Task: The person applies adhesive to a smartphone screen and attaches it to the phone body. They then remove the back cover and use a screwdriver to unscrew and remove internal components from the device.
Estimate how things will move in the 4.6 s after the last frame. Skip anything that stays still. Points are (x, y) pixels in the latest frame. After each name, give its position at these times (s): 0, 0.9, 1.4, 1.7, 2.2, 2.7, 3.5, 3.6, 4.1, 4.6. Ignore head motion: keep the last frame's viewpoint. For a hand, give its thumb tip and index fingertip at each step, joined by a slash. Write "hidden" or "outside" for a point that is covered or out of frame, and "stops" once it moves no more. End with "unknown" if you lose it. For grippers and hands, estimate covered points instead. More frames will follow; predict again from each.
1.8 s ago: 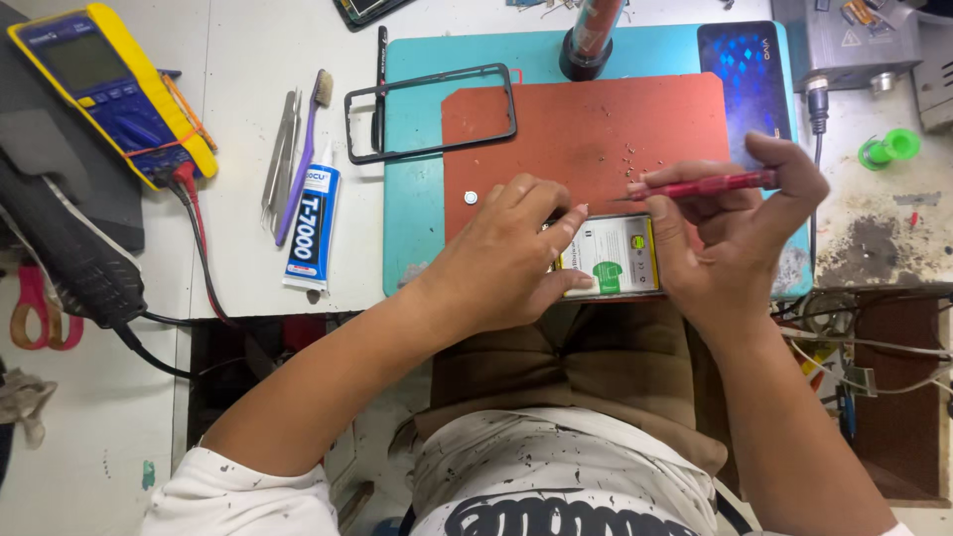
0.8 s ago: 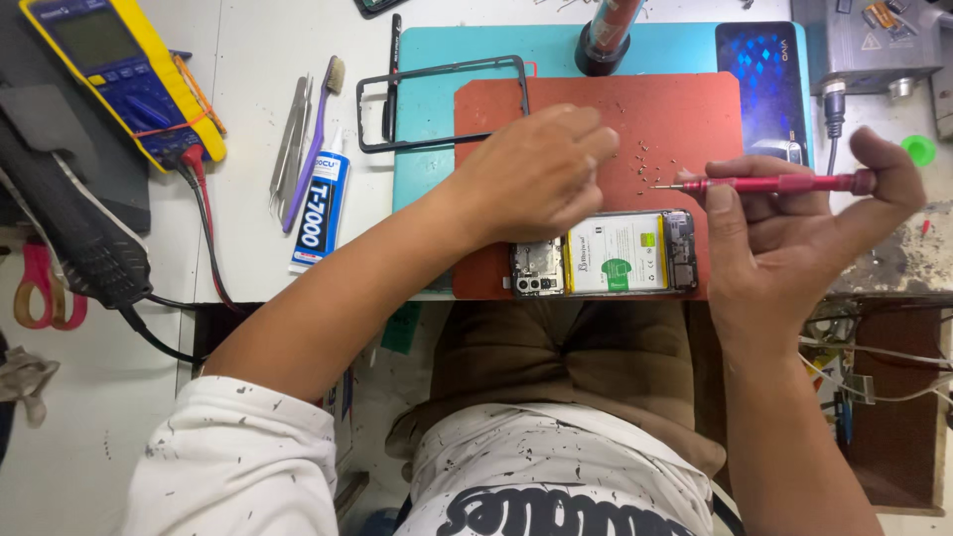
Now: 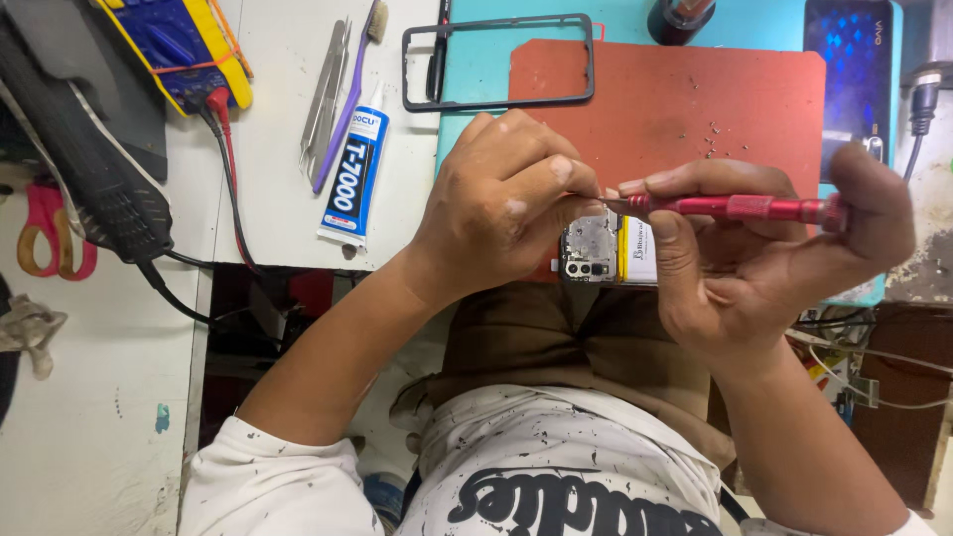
red precision screwdriver: (722, 207) (642, 210) (628, 207) (611, 203) (597, 196) (607, 187) (595, 196) (632, 192) (828, 153) (840, 167)
left hand: (603, 208)/(583, 197) (571, 217)/(563, 214) (539, 223)/(545, 212) (550, 250)/(571, 235) (561, 269)/(577, 246) (560, 271)/(576, 242) (545, 251)/(572, 237) (541, 244)/(575, 227) (571, 276)/(576, 222) (659, 207)/(668, 159)
right hand: (660, 207)/(819, 180) (598, 225)/(680, 169) (592, 222)/(658, 164) (588, 219)/(632, 153) (575, 215)/(595, 161) (593, 218)/(622, 144) (582, 220)/(608, 154) (618, 212)/(673, 151) (763, 159)/(891, 133) (767, 168)/(909, 147)

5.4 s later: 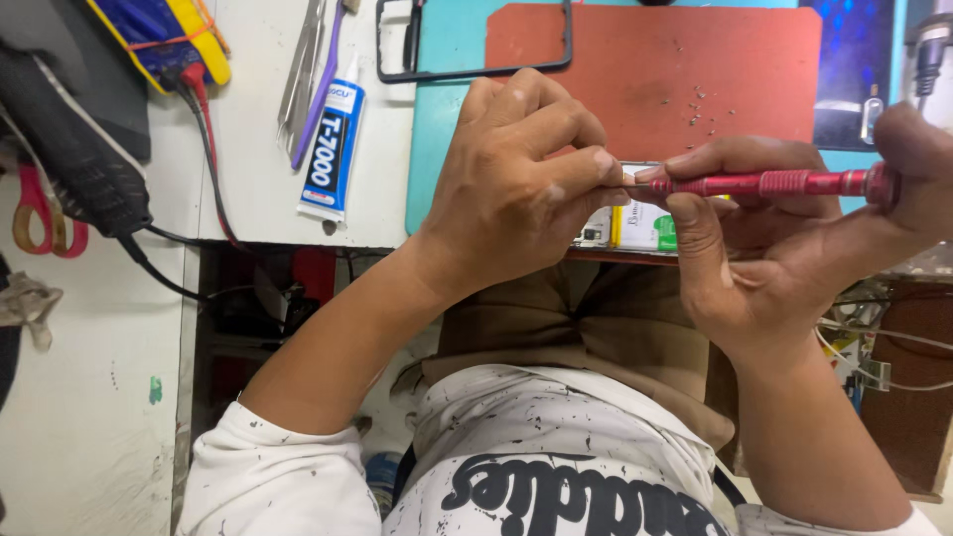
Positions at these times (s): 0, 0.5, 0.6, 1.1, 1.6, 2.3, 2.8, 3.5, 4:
red precision screwdriver: (764, 183) (717, 205) (705, 211) (651, 245) (633, 245) (564, 235) (589, 228) (669, 269) (743, 308)
left hand: (622, 192)/(604, 182) (579, 207)/(560, 211) (569, 204)/(555, 214) (566, 237)/(547, 243) (561, 256)/(554, 228) (539, 250)/(539, 214) (527, 243)/(538, 218) (530, 261)/(543, 215) (665, 131)/(674, 118)
right hand: (680, 198)/(783, 151) (634, 217)/(696, 173) (623, 217)/(682, 177) (602, 242)/(680, 206) (598, 248)/(667, 214) (553, 242)/(577, 215) (551, 236)/(587, 196) (566, 243)/(554, 196) (661, 302)/(795, 291)

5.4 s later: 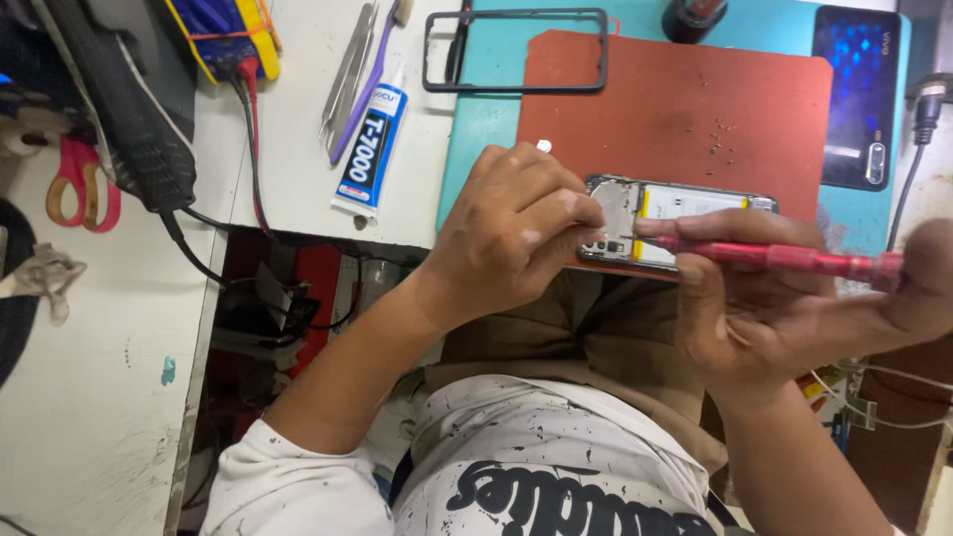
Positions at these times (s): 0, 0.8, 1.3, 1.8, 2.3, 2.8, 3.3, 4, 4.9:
red precision screwdriver: (767, 256) (675, 237) (650, 223) (655, 219) (639, 221) (635, 198) (630, 212) (628, 215) (613, 210)
left hand: (595, 231)/(589, 224) (595, 233)/(582, 231) (579, 234)/(578, 219) (559, 230)/(562, 221) (558, 243)/(570, 234) (543, 213)/(543, 204) stops
right hand: (688, 258)/(721, 235) (622, 239)/(740, 211) (613, 234)/(688, 180) (617, 229)/(701, 176) (612, 232)/(673, 184) (592, 220)/(638, 161) (594, 228)/(634, 178) (594, 241)/(636, 178) (596, 234)/(626, 183)

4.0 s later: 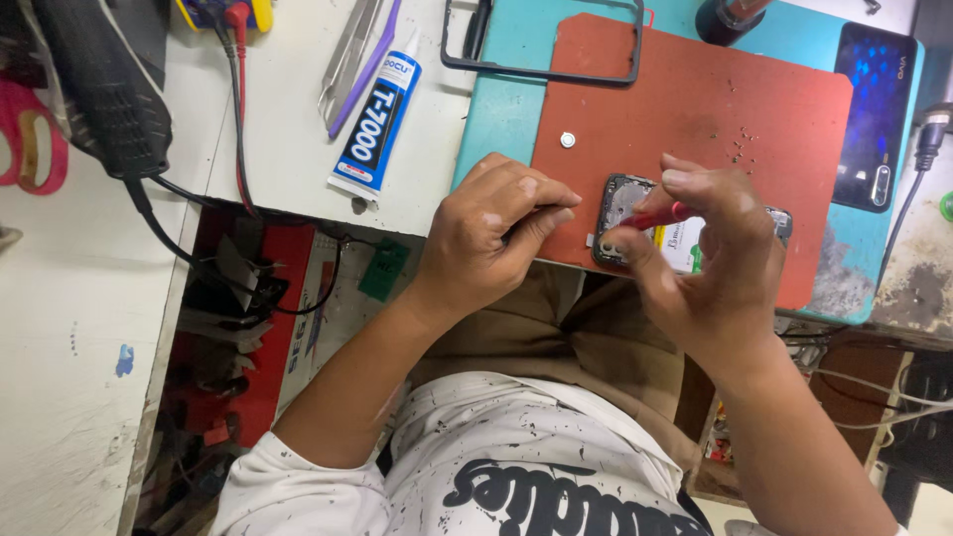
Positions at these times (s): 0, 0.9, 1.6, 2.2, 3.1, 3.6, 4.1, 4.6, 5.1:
red precision screwdriver: (657, 217) (644, 211) (653, 209) (655, 211) (769, 212) (851, 255) (916, 189) (867, 175) (865, 180)
left hand: (565, 210)/(564, 202) (564, 207)/(564, 198) (606, 271)/(584, 140) (610, 273)/(592, 119) (596, 235)/(591, 220) (584, 218)/(585, 224) (594, 226)/(599, 222) (590, 226)/(596, 218) (602, 231)/(609, 222)
right hand: (614, 242)/(672, 180) (620, 235)/(666, 185) (607, 236)/(670, 174) (606, 238)/(700, 160) (710, 224)/(854, 184) (781, 255)/(911, 250) (843, 190)/outside (808, 196)/(939, 169) (810, 200)/(894, 187)

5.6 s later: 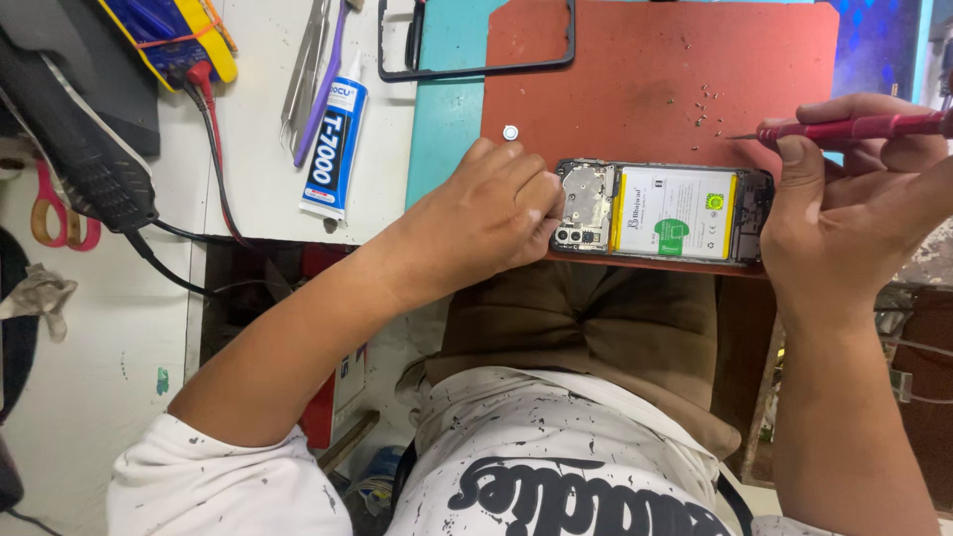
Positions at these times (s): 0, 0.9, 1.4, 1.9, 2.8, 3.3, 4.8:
red precision screwdriver: (849, 130) (848, 129) (838, 129) (901, 128) (886, 195) (831, 213) (803, 210)
left hand: (546, 218)/(542, 210) (536, 209)/(529, 195) (546, 174)/(544, 166) (705, 137)/(702, 136) (697, 191)/(691, 170) (645, 202)/(641, 194) (633, 228)/(618, 197)
right hand: (791, 158)/(881, 131) (790, 156)/(883, 132) (783, 135)/(915, 106) (823, 140)/outside (800, 185)/outside (744, 208)/(925, 214) (699, 207)/(803, 191)

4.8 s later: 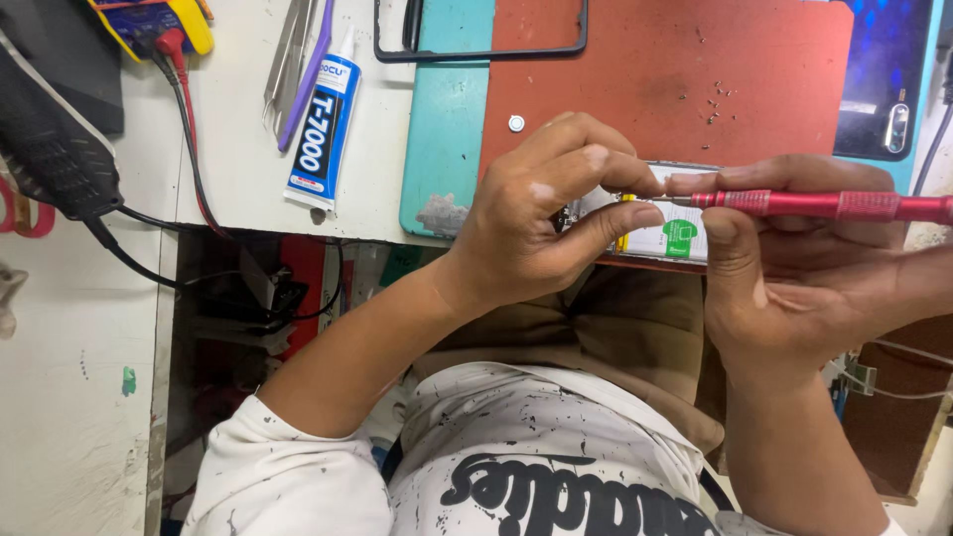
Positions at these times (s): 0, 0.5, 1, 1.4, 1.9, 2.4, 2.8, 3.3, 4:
red precision screwdriver: (826, 205) (775, 212) (727, 228) (674, 194) (666, 183) (661, 169) (653, 170) outside outside
left hand: (655, 220)/(642, 187) (577, 298)/(596, 193) (565, 231)/(589, 191) (561, 234)/(587, 192) (562, 243)/(582, 189) (562, 234)/(589, 181) (559, 244)/(594, 182) (594, 221)/(613, 164) (688, 100)/(664, 99)
right hand: (720, 200)/(826, 186) (688, 215)/(738, 188) (662, 226)/(745, 191) (629, 205)/(708, 155) (624, 192)/(695, 135) (616, 187)/(694, 124) (616, 188)/(665, 120) (930, 294)/outside outside

